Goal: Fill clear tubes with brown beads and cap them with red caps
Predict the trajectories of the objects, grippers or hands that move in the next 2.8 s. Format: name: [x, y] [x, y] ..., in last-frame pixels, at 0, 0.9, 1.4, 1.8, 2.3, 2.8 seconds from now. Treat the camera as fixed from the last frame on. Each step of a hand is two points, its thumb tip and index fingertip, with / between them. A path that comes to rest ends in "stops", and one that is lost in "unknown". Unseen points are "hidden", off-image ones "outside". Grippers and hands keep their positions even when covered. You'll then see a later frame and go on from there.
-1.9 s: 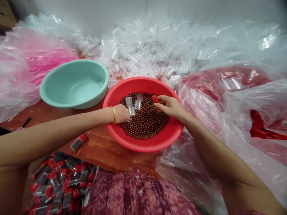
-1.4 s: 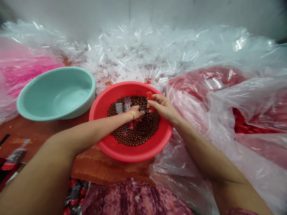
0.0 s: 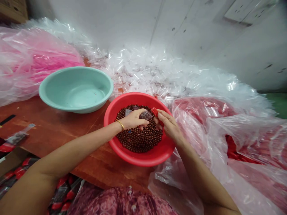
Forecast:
red cap: [154, 112] [158, 121] [159, 120] [158, 112] [149, 114] [152, 121]
left hand: [149, 123]/[148, 118] [147, 128]/[148, 122] [146, 131]/[148, 125] [148, 123]/[150, 118] [147, 124]/[147, 120] [147, 129]/[146, 126]
right hand: [156, 114]/[152, 113] [150, 124]/[152, 122] [150, 122]/[148, 119] [156, 113]/[151, 110] [151, 120]/[145, 109] [158, 102]/[145, 108]

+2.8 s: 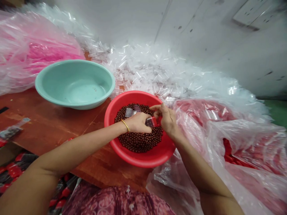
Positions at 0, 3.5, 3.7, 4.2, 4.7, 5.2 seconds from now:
red cap: hidden [220, 131] [202, 125] [165, 111] [166, 107] [166, 106]
left hand: [149, 130]/[148, 127] [153, 117]/[154, 111] [151, 115]/[151, 110] [150, 116]/[152, 110] [154, 124]/[155, 116] [152, 123]/[152, 119]
right hand: [163, 103]/[148, 108] [194, 127]/[196, 123] [158, 126]/[156, 125] [156, 114]/[156, 116] [156, 112]/[154, 112] [164, 108]/[162, 105]

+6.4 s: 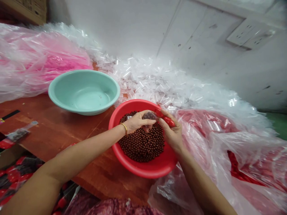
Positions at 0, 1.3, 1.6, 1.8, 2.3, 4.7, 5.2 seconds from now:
clear plastic tube: [150, 116] [150, 124] [150, 125] [149, 126] [152, 131] hidden hidden
red cap: [169, 122] [156, 123] [156, 124] [154, 126] [159, 132] hidden hidden
clear plastic tube: hidden hidden hidden hidden [136, 121] [153, 130] [157, 123]
left hand: [156, 122]/[154, 120] [152, 132]/[152, 128] [150, 132]/[153, 128] [149, 133]/[153, 129] [151, 138]/[150, 136] [152, 133]/[150, 136] [156, 129]/[158, 123]
right hand: [159, 119]/[158, 112] [159, 131]/[155, 120] [158, 132]/[155, 117] [157, 133]/[152, 119] [168, 111]/[150, 106] [214, 164]/[213, 164] [226, 164]/[224, 166]

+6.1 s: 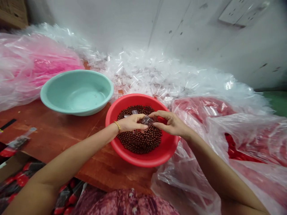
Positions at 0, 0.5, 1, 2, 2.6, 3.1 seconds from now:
clear plastic tube: [148, 121] [147, 118] [145, 115] [141, 110] [141, 114] [142, 120]
red cap: [161, 119] [161, 117] [165, 118] [151, 110] [146, 110] [147, 118]
left hand: [150, 128]/[148, 125] [151, 126]/[148, 123] [149, 122]/[150, 117] [147, 114]/[146, 111] [146, 120]/[145, 116] [142, 126]/[141, 124]
right hand: [153, 123]/[148, 119] [150, 121]/[153, 120] [158, 108]/[154, 112] [150, 113]/[148, 109] [150, 114]/[143, 108] [151, 122]/[143, 114]

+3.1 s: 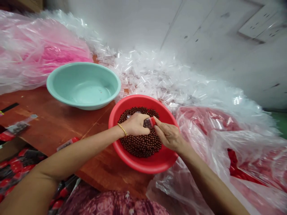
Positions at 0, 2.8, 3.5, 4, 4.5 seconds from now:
clear plastic tube: hidden [134, 118] [154, 115] [155, 116] [151, 116]
red cap: hidden [182, 150] [191, 148] [185, 120] [174, 110]
left hand: [147, 129]/[145, 127] [134, 120]/[134, 120] [154, 120]/[155, 115] [157, 123]/[159, 117] [152, 123]/[151, 122]
right hand: [158, 127]/[150, 117] [181, 149]/[182, 150] [188, 149]/[189, 148] [181, 123]/[178, 124] [167, 115]/[169, 119]

